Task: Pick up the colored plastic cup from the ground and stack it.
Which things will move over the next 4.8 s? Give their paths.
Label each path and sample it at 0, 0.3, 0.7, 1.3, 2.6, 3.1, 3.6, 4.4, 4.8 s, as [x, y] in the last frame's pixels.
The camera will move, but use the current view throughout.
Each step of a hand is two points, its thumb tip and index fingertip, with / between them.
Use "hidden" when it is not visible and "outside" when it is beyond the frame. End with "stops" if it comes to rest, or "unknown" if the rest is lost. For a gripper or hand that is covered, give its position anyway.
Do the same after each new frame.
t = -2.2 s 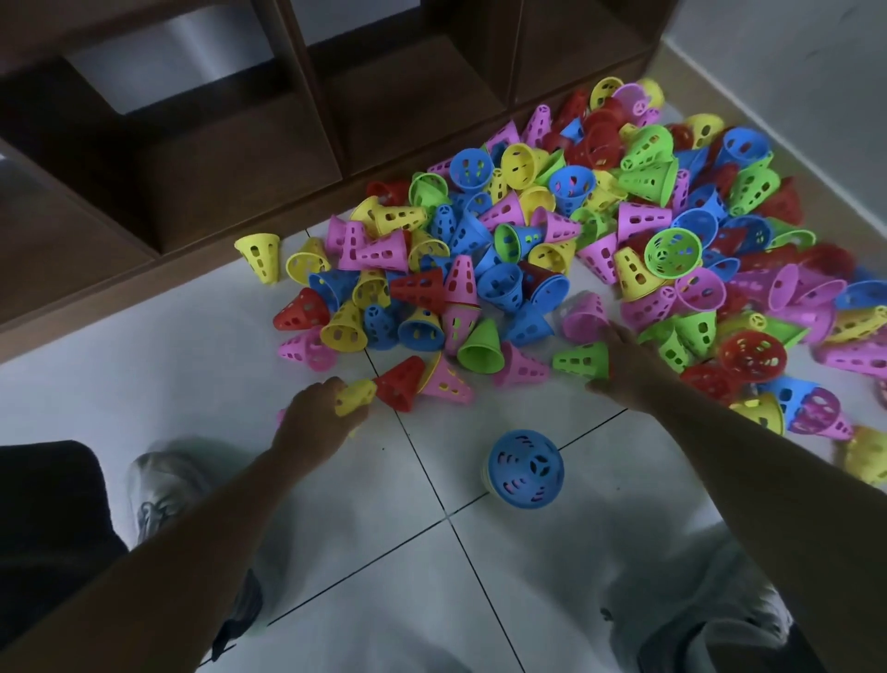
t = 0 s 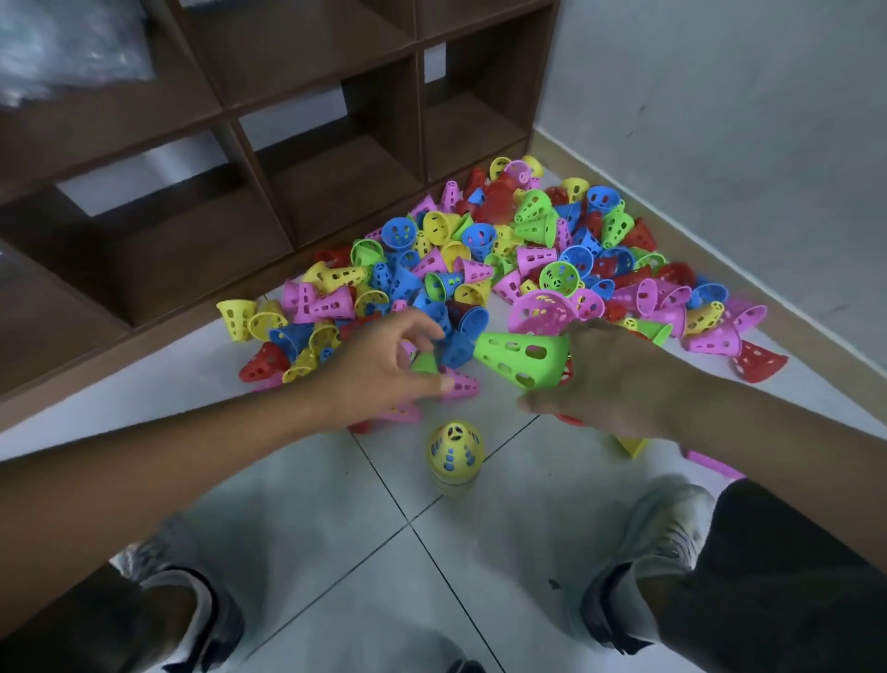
pink perforated cup: hidden [460, 360] [458, 405] [450, 449] [450, 449] hidden hidden hidden hidden
green perforated cup: [523, 359] [542, 326] [553, 353] [535, 377] [456, 373] [444, 452] [444, 452] hidden hidden
pink perforated cup: [541, 315] [566, 289] [575, 316] [549, 341] [522, 341] [497, 350] [456, 352] [450, 424] [447, 448]
red perforated cup: [567, 372] [588, 343] [598, 362] [583, 383] [549, 392] [535, 398] [513, 409] [550, 344] [534, 356]
left hand: [456, 382]/[444, 336] [431, 285]/[445, 284] [442, 346]/[438, 349] [465, 401]/[460, 401] [460, 354]/[446, 349] [466, 380]/[454, 371] [455, 306]/[483, 303] [478, 461]/[460, 356] [477, 469]/[464, 374]
right hand: [518, 396]/[559, 366] [530, 366]/[577, 343] [540, 388]/[589, 397] [528, 414]/[566, 404] [511, 431]/[543, 354] [500, 444]/[518, 353] [486, 465]/[465, 370] [516, 383]/[536, 322] [508, 401]/[515, 324]

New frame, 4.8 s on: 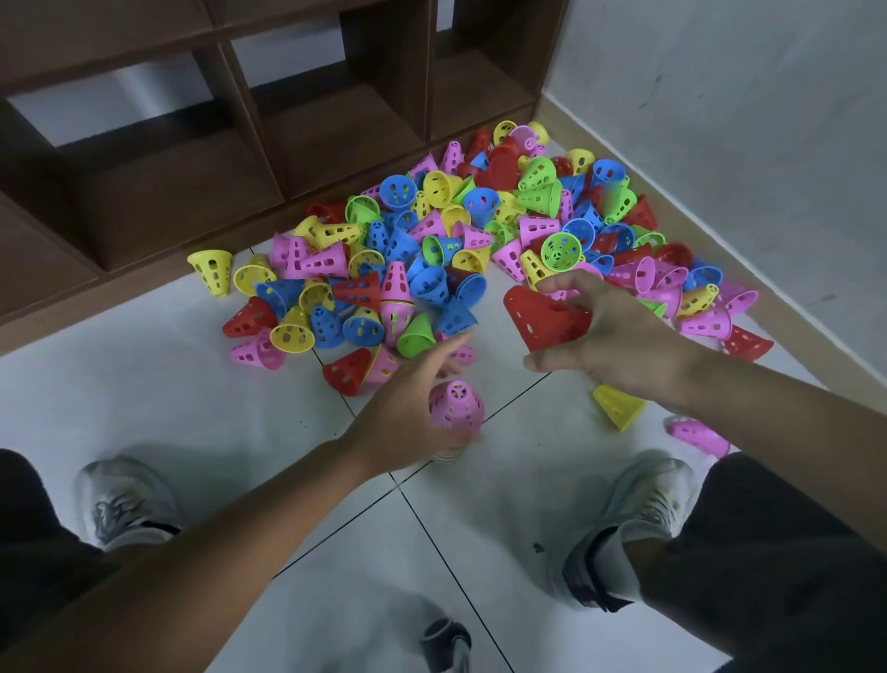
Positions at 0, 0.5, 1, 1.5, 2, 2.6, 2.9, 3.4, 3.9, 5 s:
pink perforated cup: [456, 405] [459, 423] [459, 423] hidden hidden hidden hidden hidden hidden hidden
red perforated cup: [546, 319] [506, 326] [471, 384] [457, 401] [454, 409] stops
pink cup with green cup nested inside: [395, 321] [395, 321] [395, 321] [395, 321] [395, 321] [395, 321] [404, 313] [394, 315] [382, 307] [425, 268]
yellow perforated cup: [363, 326] [363, 326] [363, 326] [363, 326] [363, 326] [363, 326] [363, 320] [350, 312] hidden hidden
blue perforated cup: [428, 284] [428, 284] [428, 284] [428, 284] [428, 284] [428, 284] [436, 280] [444, 283] [459, 281] [524, 288]
left hand: [480, 430]/[471, 333] [505, 318]/[516, 312] [493, 395]/[482, 366] [482, 421]/[469, 382] [415, 322]/[412, 318] [410, 340]/[402, 313] [413, 336]/[398, 288] [402, 324]/[388, 309] [393, 327]/[383, 321] [417, 304]/[402, 284]
right hand: [521, 360]/[532, 283] [496, 382]/[500, 260] [520, 413]/[515, 310] [529, 394]/[529, 319] [483, 330]/[496, 286] [432, 311]/[436, 264] [442, 309]/[445, 277] [455, 304]/[458, 283] [470, 302]/[471, 287] [543, 297]/[549, 301]

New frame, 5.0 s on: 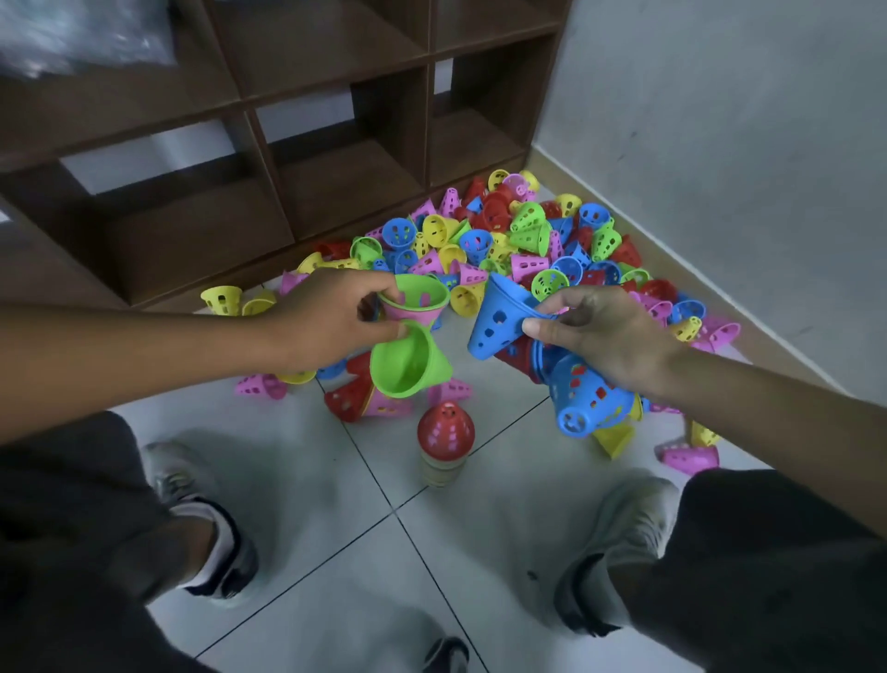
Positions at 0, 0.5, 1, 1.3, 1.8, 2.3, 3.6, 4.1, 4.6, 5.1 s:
solid green cup: [409, 361] [438, 352] [463, 344] [451, 344] [449, 356] [457, 344] [485, 314] [501, 312] [508, 319] [503, 327]
pink cup with green cup nested inside: [416, 300] [419, 298] [421, 296] [423, 295] [435, 292] [445, 282] [438, 260] [447, 307] [440, 413] [448, 423]
yellow perforated cup: hidden hidden [440, 396] [412, 368] hidden hidden [437, 313] [422, 359] [376, 435] [393, 432]
blue perforated cup: [502, 316] [526, 310] [547, 293] [555, 291] [523, 338] [513, 361] [490, 344] [505, 343] [512, 350] [507, 358]
blue perforated cup: [546, 359] [561, 361] [574, 347] [581, 344] [560, 384] [540, 396] hidden hidden hidden hidden
blue cup with cups nested inside: [588, 397] [606, 402] [614, 388] [620, 386] [611, 413] [558, 429] [548, 406] [562, 406] [570, 411] [568, 418]
red plastic cup: [518, 355] [534, 354] [549, 338] [556, 337] [529, 382] [519, 393] hidden hidden hidden hidden
right hand: [518, 324]/[525, 328] [549, 323]/[557, 318] [566, 307]/[570, 303] [579, 302]/[580, 304] [546, 345]/[550, 345] [519, 368]/[528, 363] [506, 342]/[516, 339] [523, 345]/[526, 342] [530, 350]/[537, 348] [526, 357]/[528, 350]

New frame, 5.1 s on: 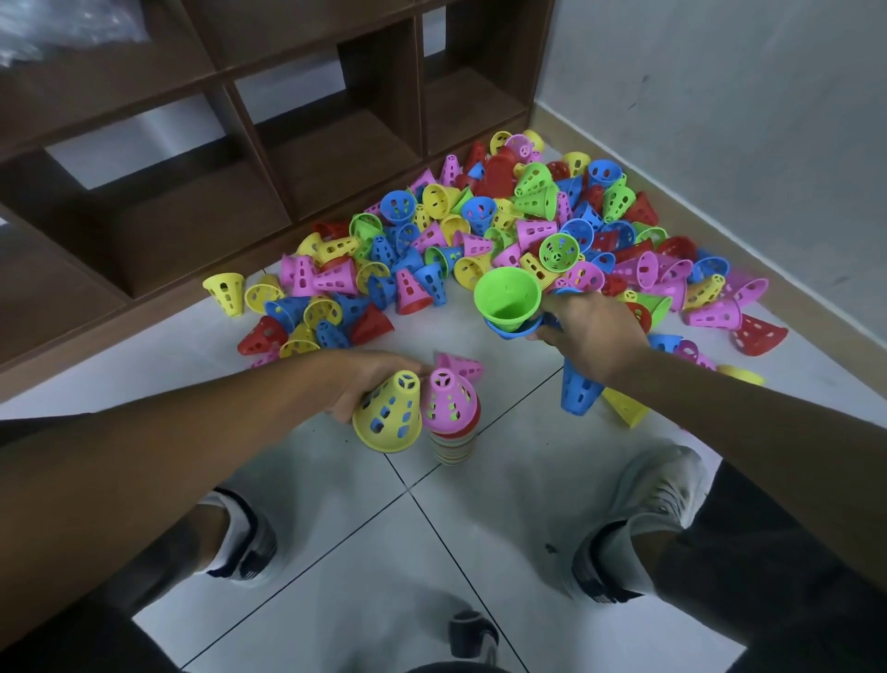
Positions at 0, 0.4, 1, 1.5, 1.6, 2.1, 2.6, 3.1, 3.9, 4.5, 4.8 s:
solid green cup: [507, 297] [506, 298] [538, 291] [534, 287] [533, 289] [516, 262] [472, 233] [422, 260] [464, 418] hidden hidden
yellow perforated cup: [389, 412] [392, 395] [442, 356] [525, 394] stops
blue perforated cup: [513, 329] [511, 330] [538, 325] [533, 321] [532, 323] [510, 302] [470, 280] [415, 290] [452, 390] [452, 416] hidden
blue perforated cup: hidden hidden hidden hidden hidden hidden hidden [510, 306] [494, 323] [463, 372] [455, 398]
blue cup with cups nested inside: [581, 389] [579, 390] [606, 392] [600, 391] [600, 390] [582, 376] [559, 380] [570, 371] [562, 383] [544, 413] [532, 434]
red plastic cup: hidden hidden hidden hidden hidden [537, 323] [483, 322] [406, 649] stops
left hand: [437, 377]/[427, 413] [423, 347]/[418, 376] [449, 319]/[451, 330] [451, 366]/[455, 375] [446, 358]/[448, 370] [495, 312]/[479, 222] [501, 281]/[465, 218] [448, 283]/[426, 245] [459, 412]/[451, 356] [406, 411]/[406, 365] [387, 454]/[381, 422]
right hand: [533, 327]/[535, 320] [531, 327]/[531, 321] [562, 324]/[566, 317] [554, 324]/[557, 315] [554, 325]/[556, 315] [527, 309]/[528, 300] [493, 311]/[492, 270] [538, 294]/[541, 259] [535, 329]/[522, 329] [497, 360]/[486, 367] [493, 385]/[489, 395]

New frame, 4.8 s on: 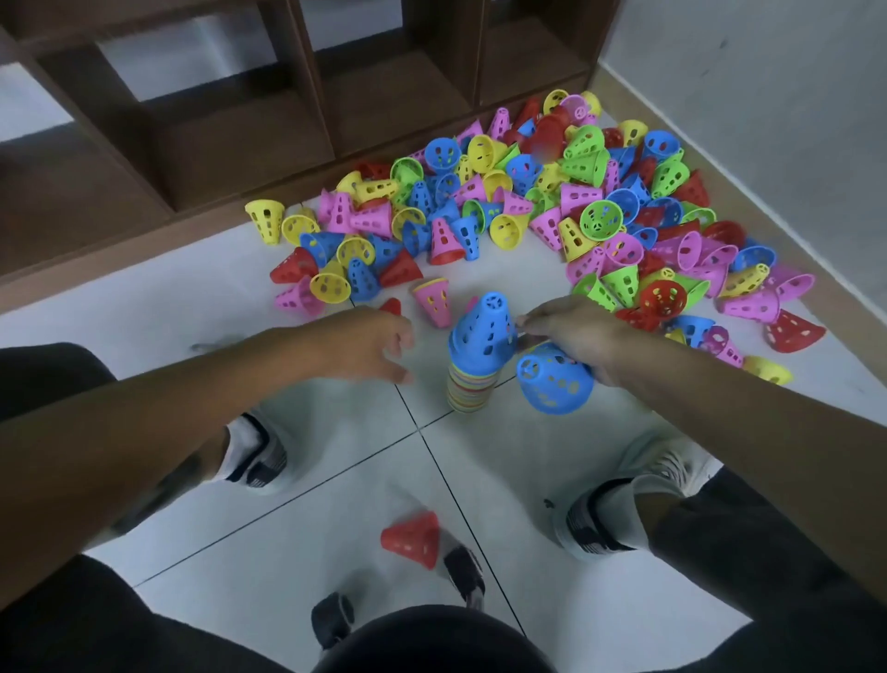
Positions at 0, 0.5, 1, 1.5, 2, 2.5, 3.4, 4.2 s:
blue cup with cups nested inside: [554, 377] [544, 375] [548, 392] [535, 284] [480, 289] [481, 343] [489, 362] hidden
red plastic cup: [413, 538] [413, 538] [421, 534] [415, 404] [430, 333] [439, 292] [477, 342] [477, 342]
blue perforated cup: [597, 360] [597, 360] [597, 360] [597, 360] [597, 360] [597, 360] [597, 360] [576, 349]
left hand: [409, 381]/[406, 352] [411, 493]/[413, 454] [422, 519]/[413, 499] [424, 376]/[377, 334] [439, 332]/[419, 288] [447, 310]/[432, 266] [521, 289]/[516, 268] [445, 324]/[449, 274]
right hand: [522, 328]/[517, 336] [540, 335]/[537, 334] [571, 392]/[560, 350] [561, 293]/[554, 251] [490, 300]/[501, 257] [487, 332]/[483, 282] [596, 352]/[606, 317] [543, 366]/[560, 325]

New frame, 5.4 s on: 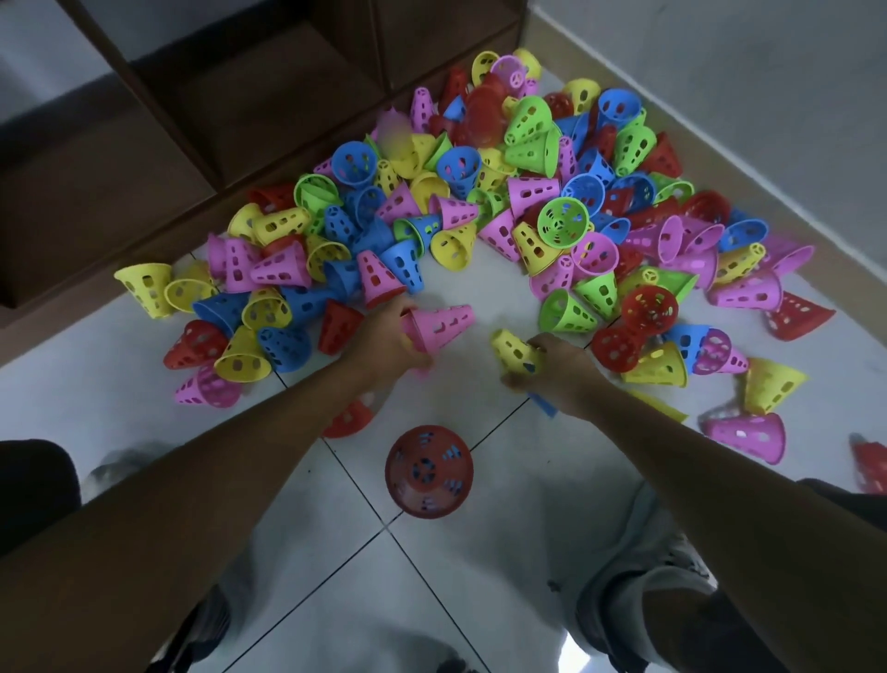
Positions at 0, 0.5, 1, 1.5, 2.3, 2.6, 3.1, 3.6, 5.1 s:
yellow perforated cup: [516, 354] [474, 317] [412, 496] [405, 507] [405, 532] hidden hidden hidden hidden
pink perforated cup: [438, 327] [393, 276] [342, 364] [369, 388] [409, 431] [410, 505] [410, 505] [410, 505] hidden
pink cup with yellow cup nested inside: hidden [369, 343] [234, 462] [246, 473] [305, 526] [321, 506] [320, 458] [268, 405] [406, 464]
blue perforated cup: [543, 402] [515, 387] [493, 467] [485, 444] [512, 383] [504, 441] [497, 394] [405, 458] [406, 547]
left hand: [431, 368]/[417, 316] [410, 318]/[376, 270] [332, 447]/[320, 323] [332, 456]/[344, 360] [412, 547]/[433, 413] [387, 547]/[420, 428] [364, 512]/[377, 406] [338, 444]/[332, 345] [405, 549]/[375, 456]
right hand: [500, 378]/[525, 348] [462, 339]/[464, 289] [424, 522]/[401, 424] [424, 507]/[425, 393] [459, 414]/[450, 361] [454, 476]/[444, 418] [471, 427]/[451, 368] [405, 466]/[378, 377] [381, 510]/[396, 436]

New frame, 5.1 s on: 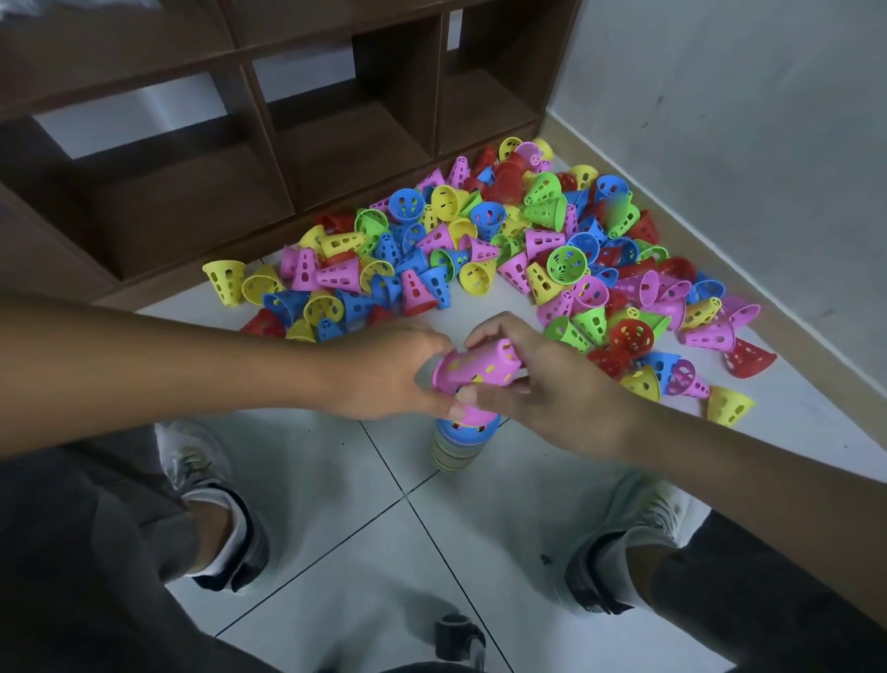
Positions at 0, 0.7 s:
pink cup with yellow cup nested inside: [477, 368] [483, 409]
left hand: [474, 416]/[443, 380] [494, 448]/[499, 387]
right hand: [460, 392]/[470, 352] [547, 430]/[545, 395]

